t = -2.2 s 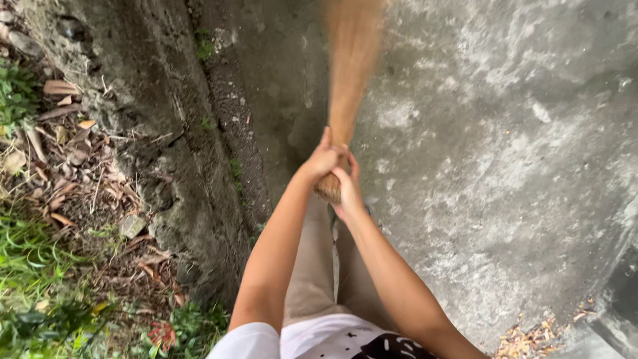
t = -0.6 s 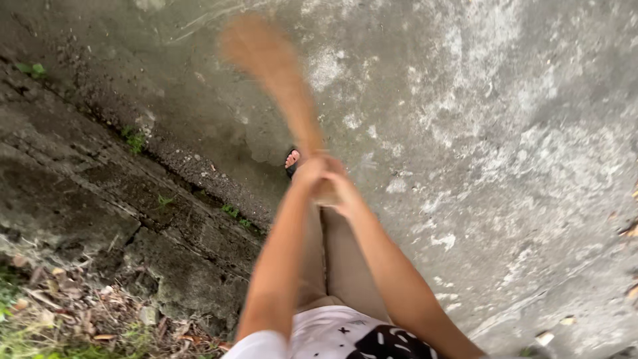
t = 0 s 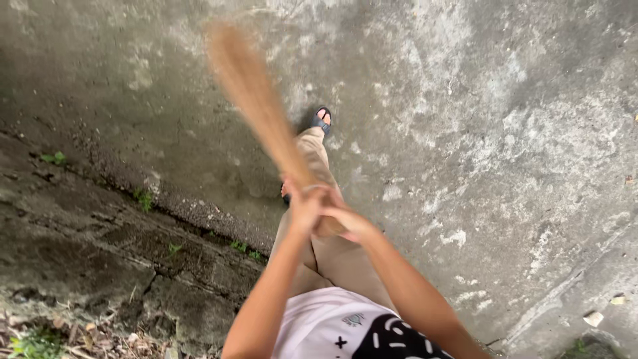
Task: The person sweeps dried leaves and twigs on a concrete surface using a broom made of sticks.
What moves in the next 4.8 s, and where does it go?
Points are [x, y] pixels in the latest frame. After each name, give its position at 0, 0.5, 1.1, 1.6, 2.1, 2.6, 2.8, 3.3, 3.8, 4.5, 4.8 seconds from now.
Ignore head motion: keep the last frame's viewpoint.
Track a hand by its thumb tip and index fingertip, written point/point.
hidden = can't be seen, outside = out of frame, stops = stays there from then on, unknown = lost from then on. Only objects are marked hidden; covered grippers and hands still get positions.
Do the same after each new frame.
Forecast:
stick broom: [271, 125] [295, 16] outside outside outside outside outside outside outside outside outside
left hand: [321, 190]/[286, 174] [349, 78]/[323, 68] [343, 72]/[312, 52] [210, 28]/[213, 28] [186, 13]/[160, 4] [334, 50]/[337, 50] [298, 44]/[290, 28] outside outside [492, 23]/[486, 19] outside
right hand: [319, 208]/[318, 184] [333, 73]/[328, 74] [338, 79]/[347, 62] [187, 31]/[196, 31] [171, 18]/[186, 4] [301, 32]/[323, 44] [270, 30]/[293, 28] outside outside [491, 4]/[487, 20] outside

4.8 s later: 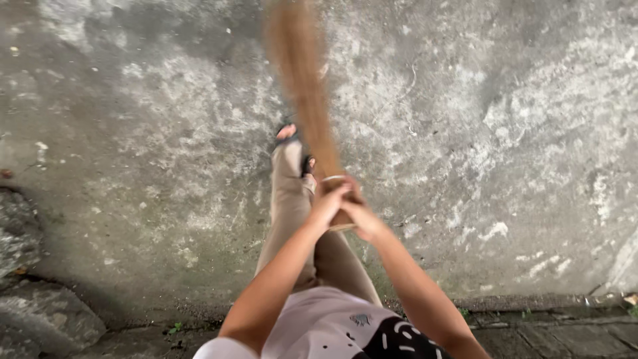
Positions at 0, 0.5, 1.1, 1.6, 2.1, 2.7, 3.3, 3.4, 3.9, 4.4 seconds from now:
stick broom: [312, 110] [300, 32] outside outside outside outside outside outside outside [503, 3]
narrow yellow leaf: hidden hidden outside outside [565, 3] stops
left hand: [349, 182]/[341, 172] [349, 95]/[354, 90] [314, 40]/[291, 37] outside outside outside outside outside [524, 57]/[487, 52] [539, 63]/[539, 61]
right hand: [336, 197]/[342, 176] [335, 100]/[331, 105] [311, 48]/[310, 36] outside outside outside outside outside [525, 75]/[504, 66] [532, 83]/[521, 69]

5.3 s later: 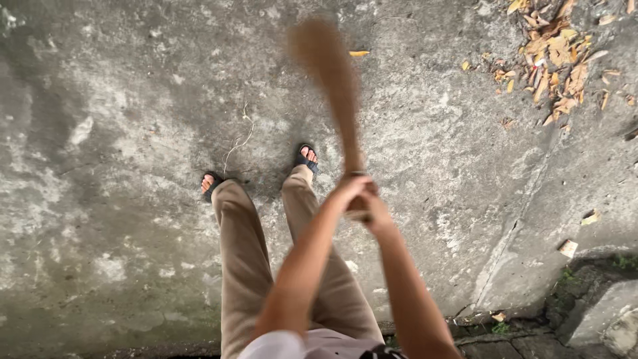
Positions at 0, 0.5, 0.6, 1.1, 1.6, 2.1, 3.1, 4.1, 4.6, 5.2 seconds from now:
stick broom: [342, 108] [251, 158] [237, 185] [395, 158] [207, 301] [421, 239] [140, 228] [122, 207] [216, 223] [313, 196]
narrow yellow leaf: [358, 53] [486, 23] [486, 19] [488, 5] stops
left hand: [365, 180]/[367, 182] [318, 223]/[289, 213] [301, 223]/[282, 217] [395, 229]/[378, 197] [266, 303]/[256, 299] [421, 276]/[408, 249] [209, 238]/[210, 227] [189, 224]/[195, 215] [264, 291]/[249, 268] [351, 239]/[347, 229]
right hand: [355, 192]/[358, 184] [321, 238]/[323, 220] [309, 236]/[306, 222] [378, 244]/[390, 223] [270, 326]/[262, 308] [413, 290]/[419, 274] [188, 269]/[191, 269] [170, 244]/[179, 237] [253, 312]/[261, 286] [346, 255]/[343, 246]

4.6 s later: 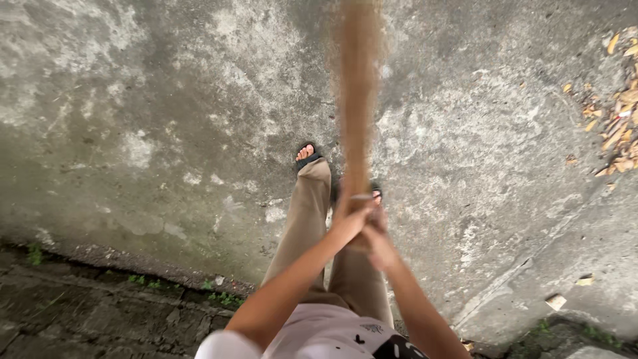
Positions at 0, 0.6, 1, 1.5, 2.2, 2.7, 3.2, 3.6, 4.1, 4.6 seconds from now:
stick broom: [356, 115] [429, 140] [451, 176] [508, 194] [378, 307] [408, 235] [591, 198] [543, 198] outside [635, 149]
left hand: [375, 204]/[360, 178] [446, 198]/[441, 189] [461, 244]/[459, 240] [514, 243]/[502, 236] [417, 325]/[417, 319] [447, 262]/[450, 259] [584, 267]/[567, 247] [564, 254]/[558, 248] outside [634, 216]/[628, 215]
right hand: [360, 219]/[368, 200] [439, 210]/[433, 203] [467, 265]/[455, 248] [501, 255]/[501, 246] [420, 343]/[407, 320] [433, 270]/[427, 272] [572, 275]/[568, 258] [561, 260]/[547, 260] [626, 264]/[621, 247] outside/[620, 217]

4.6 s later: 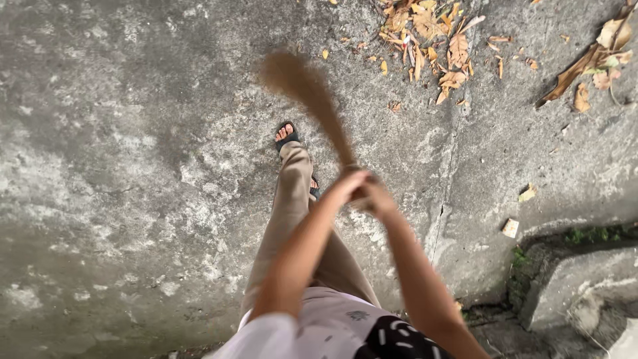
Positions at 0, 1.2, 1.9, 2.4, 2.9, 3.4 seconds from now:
stick broom: [324, 115] [406, 46] [340, 8] outside outside outside
left hand: [365, 176]/[367, 175] [395, 126]/[383, 96] [387, 79]/[390, 78] [354, 78]/[344, 73] [393, 14]/[380, 11] [386, 40]/[374, 28]
right hand: [361, 181]/[358, 183] [381, 128]/[394, 115] [375, 88]/[371, 91] [351, 92]/[347, 76] [379, 10]/[370, 23] [377, 63]/[371, 57]

